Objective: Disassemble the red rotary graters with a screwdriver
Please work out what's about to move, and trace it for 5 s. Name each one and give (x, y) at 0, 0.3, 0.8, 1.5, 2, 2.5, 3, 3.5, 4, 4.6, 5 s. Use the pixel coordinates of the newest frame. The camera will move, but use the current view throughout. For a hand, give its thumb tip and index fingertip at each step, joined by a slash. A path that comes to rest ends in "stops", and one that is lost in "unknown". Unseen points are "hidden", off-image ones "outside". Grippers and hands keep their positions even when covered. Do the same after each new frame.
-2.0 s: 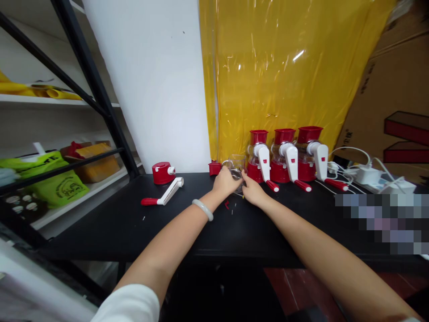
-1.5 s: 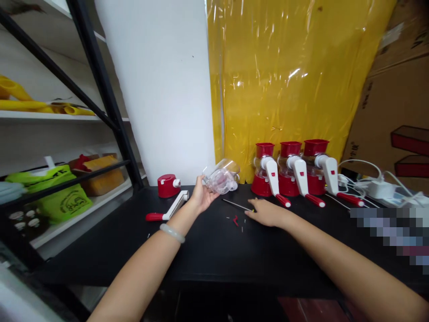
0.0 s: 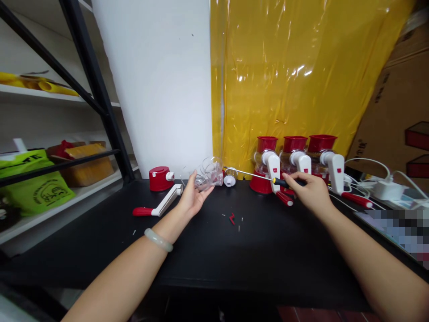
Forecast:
clear plastic grater housing: (207, 174) (210, 177) (214, 183) (217, 181) (218, 187) (221, 189) (221, 190) (221, 190) (221, 191) (219, 191) (219, 188)
black and yellow screwdriver: (268, 179) (270, 182) (270, 186) (275, 181) (276, 183) (272, 178) stops
left hand: (197, 172)/(203, 173) (202, 173)/(207, 175) (207, 175)/(211, 177) (201, 175)/(201, 182) (204, 177)/(202, 184) (204, 177)/(204, 187) (204, 178)/(203, 186) (202, 179)/(202, 186) (200, 180)/(202, 185) (201, 178)/(201, 185) (197, 177)/(199, 183)
right hand: (284, 177)/(285, 185) (284, 178)/(286, 185) (282, 180)/(284, 186) (288, 177)/(290, 182) (287, 178)/(291, 184) (298, 167)/(297, 175) (293, 174)/(296, 177) unknown

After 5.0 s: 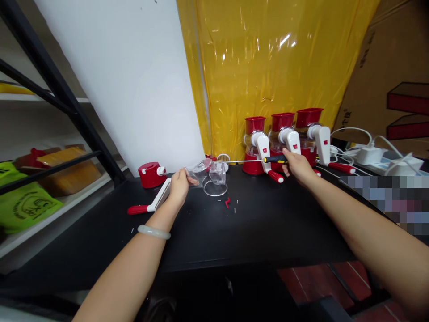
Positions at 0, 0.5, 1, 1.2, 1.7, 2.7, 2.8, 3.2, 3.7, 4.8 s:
clear plastic grater housing: (210, 176) (207, 173) (206, 171) (206, 171) (207, 170) (204, 171) (204, 171) (205, 172) (203, 171) (207, 175)
left hand: (185, 169)/(189, 174) (180, 164)/(185, 173) (178, 163)/(184, 172) (179, 164)/(184, 172) (179, 163)/(184, 172) (177, 162)/(183, 171) (177, 162)/(182, 171) (177, 165)/(183, 172) (175, 163)/(181, 171) (182, 168)/(186, 173)
right hand: (280, 149)/(282, 162) (281, 148)/(284, 157) (281, 148)/(282, 155) (282, 147)/(282, 155) (282, 148)/(283, 158) (280, 148)/(281, 155) (281, 148)/(281, 153) (284, 147)/(285, 151) (284, 145)/(279, 155) (278, 149)/(279, 158)

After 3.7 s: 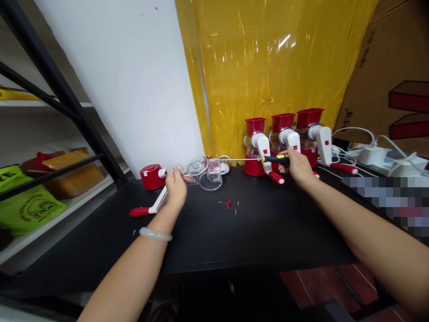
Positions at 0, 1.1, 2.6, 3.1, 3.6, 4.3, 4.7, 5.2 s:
clear plastic grater housing: (204, 173) (209, 177) (211, 179) (210, 172) (210, 180) (205, 175) (208, 178) (205, 176)
left hand: (177, 165)/(183, 173) (183, 170)/(188, 175) (186, 172)/(189, 176) (182, 165)/(187, 174) (184, 171)/(189, 176) (178, 166)/(184, 173) (182, 170)/(186, 175) (178, 167)/(184, 173)

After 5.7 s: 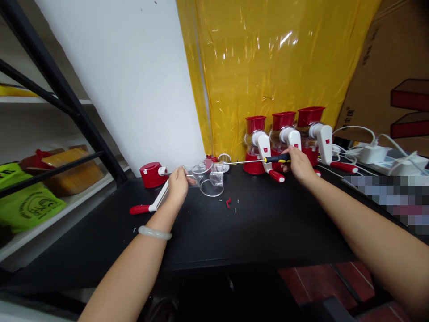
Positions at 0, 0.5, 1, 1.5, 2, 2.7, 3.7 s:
right hand: (285, 147)/(283, 155) (284, 153)/(284, 152) (279, 151)/(281, 161) (282, 151)/(282, 156) (281, 153)/(283, 153) (281, 156)/(283, 153) (284, 146)/(281, 157)

